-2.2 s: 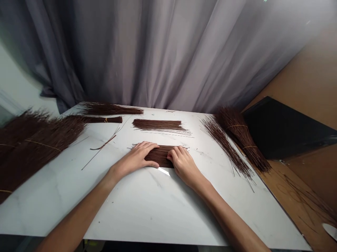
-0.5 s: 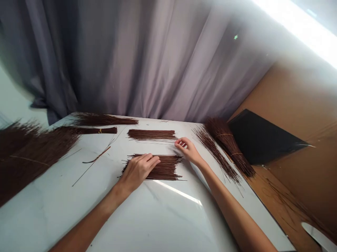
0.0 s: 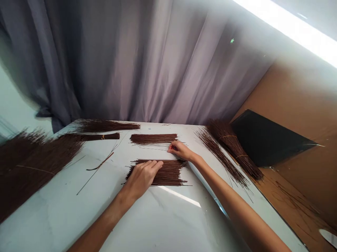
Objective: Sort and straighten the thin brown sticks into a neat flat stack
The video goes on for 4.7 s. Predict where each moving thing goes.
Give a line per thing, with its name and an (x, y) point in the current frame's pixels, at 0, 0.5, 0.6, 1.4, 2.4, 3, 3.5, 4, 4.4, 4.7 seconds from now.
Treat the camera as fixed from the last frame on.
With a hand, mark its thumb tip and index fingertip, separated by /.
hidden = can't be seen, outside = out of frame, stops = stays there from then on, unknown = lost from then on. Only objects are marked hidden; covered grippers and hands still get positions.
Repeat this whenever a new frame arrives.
left hand: (159, 166)/(164, 165) (158, 164)/(161, 168) (157, 164)/(160, 168) (152, 161)/(154, 166) (155, 163)/(153, 171) (158, 161)/(159, 168) (157, 158)/(157, 165) stops
right hand: (168, 150)/(170, 151) (168, 149)/(169, 148) (168, 149)/(168, 149) (165, 151)/(167, 153) (180, 149)/(175, 150) (169, 165)/(166, 166) (166, 168)/(163, 169) stops

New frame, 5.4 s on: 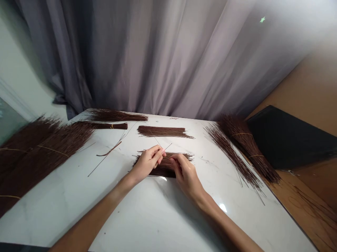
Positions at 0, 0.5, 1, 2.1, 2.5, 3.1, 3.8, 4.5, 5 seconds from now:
thin brown stick: (156, 155) (157, 156) (157, 157) (159, 158) (159, 158) (158, 157) (166, 190) stops
thin brown stick: (161, 148) (161, 148) (161, 148) (162, 149) (162, 149) (160, 148) (166, 152) stops
left hand: (165, 149)/(165, 158) (166, 149)/(165, 158) (166, 150)/(165, 159) (167, 152)/(167, 161) (168, 151)/(167, 161) (167, 150)/(165, 157) (170, 158)/(165, 166) (169, 162)/(165, 168) (171, 160)/(169, 168)
right hand: (173, 160)/(170, 162) (174, 159)/(171, 162) (173, 159)/(171, 162) (173, 160)/(170, 161) (173, 159)/(169, 160) (172, 160)/(170, 163) (177, 164)/(174, 168) (177, 164)/(175, 168) (174, 162)/(173, 167)

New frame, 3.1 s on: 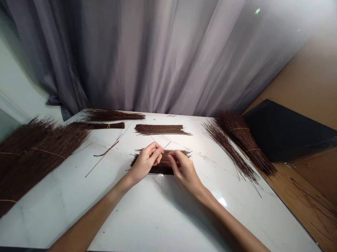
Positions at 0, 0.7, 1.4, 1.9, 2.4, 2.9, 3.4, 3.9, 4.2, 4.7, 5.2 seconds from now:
thin brown stick: (156, 155) (164, 187) stops
thin brown stick: (157, 146) (163, 149) (162, 152) (162, 152) (166, 155) (163, 151) (164, 152) (162, 151) stops
left hand: (164, 147)/(162, 154) (167, 155)/(163, 163) (167, 159)/(163, 165) (168, 158)/(167, 166) (171, 162)/(168, 172) (168, 154)/(169, 163) (170, 157)/(169, 167) (169, 157)/(167, 163) (167, 158)/(164, 163) (167, 160)/(164, 164) (169, 161)/(165, 165)
right hand: (170, 157)/(168, 161) (174, 161)/(172, 165) (174, 161)/(173, 165) (171, 159)/(171, 164) (176, 159)/(175, 163) (174, 163)/(174, 167) (174, 162)/(174, 167) (174, 165)/(175, 169) (179, 160)/(178, 164) (181, 158)/(181, 163) (180, 157)/(181, 160)

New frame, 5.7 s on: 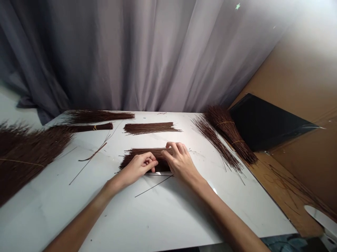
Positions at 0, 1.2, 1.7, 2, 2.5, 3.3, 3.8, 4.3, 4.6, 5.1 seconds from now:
left hand: (159, 161)/(156, 166) (158, 156)/(158, 159) (160, 157)/(157, 162) (158, 156)/(157, 162) (158, 155)/(156, 160) (159, 157)/(157, 162) (159, 158)/(158, 162) (157, 157)/(160, 154) (156, 155)/(159, 154) (160, 161)/(158, 167)
right hand: (169, 156)/(163, 154) (173, 142)/(170, 151) (173, 141)/(171, 150) (173, 142)/(171, 150) (171, 143)/(172, 156) (173, 150)/(166, 152) (172, 150)/(166, 149) (176, 142)/(180, 135) (169, 144)/(168, 147) (169, 143)/(168, 149)

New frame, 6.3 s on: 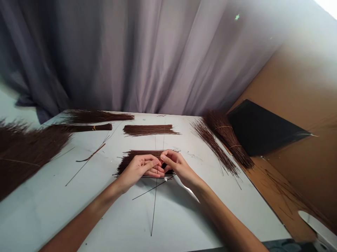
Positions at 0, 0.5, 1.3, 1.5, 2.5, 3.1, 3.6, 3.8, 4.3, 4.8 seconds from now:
thin brown stick: (156, 182) (159, 172) (151, 150) (151, 149) (151, 151) (146, 148) (140, 143) (140, 143) hidden hidden
thin brown stick: (163, 155) (155, 161) (156, 158) (156, 157) (156, 158) (156, 159) (158, 158) (158, 157) (186, 141) (219, 142)
left hand: (161, 159)/(162, 165) (155, 151)/(152, 155) (151, 148)/(152, 153) (151, 148)/(152, 152) (154, 151)/(153, 155) (146, 143)/(149, 150) (141, 140)/(142, 148) (141, 141)/(143, 148) (160, 177)/(154, 179) (158, 186)/(159, 180)
right hand: (161, 155)/(161, 161) (155, 161)/(156, 157) (159, 157)/(158, 162) (159, 156)/(159, 162) (157, 158)/(157, 165) (157, 158)/(158, 165) (158, 157)/(159, 164) (158, 156)/(159, 164) (186, 142)/(185, 146) (220, 143)/(221, 142)

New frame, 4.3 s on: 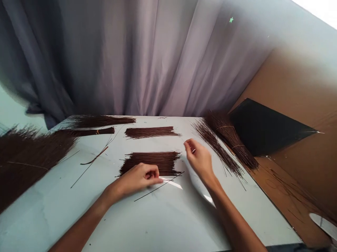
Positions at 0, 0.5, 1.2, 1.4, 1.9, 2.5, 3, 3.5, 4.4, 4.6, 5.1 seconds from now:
thin brown stick: (156, 188) (156, 188) (161, 194) (161, 194) (166, 202) hidden hidden hidden hidden hidden hidden
thin brown stick: (186, 143) (220, 142) hidden hidden hidden hidden hidden hidden hidden hidden hidden
thin brown stick: hidden hidden hidden hidden hidden (162, 151) (154, 136) (153, 135) hidden hidden hidden
left hand: (161, 179)/(154, 181) (159, 188)/(159, 182) (167, 192)/(164, 196) (167, 194)/(164, 195) (165, 203)/(164, 204) (164, 187)/(169, 185) (156, 166)/(159, 166) (151, 161)/(152, 165) (147, 149)/(148, 154) (148, 149)/(149, 155) (152, 152)/(151, 155)
right hand: (186, 144)/(185, 148) (222, 144)/(222, 143) (163, 176)/(159, 165) (164, 178)/(158, 163) (163, 172)/(159, 162) (176, 150)/(175, 151) (163, 135)/(164, 136) (157, 132)/(155, 135) (157, 155)/(155, 156) stops

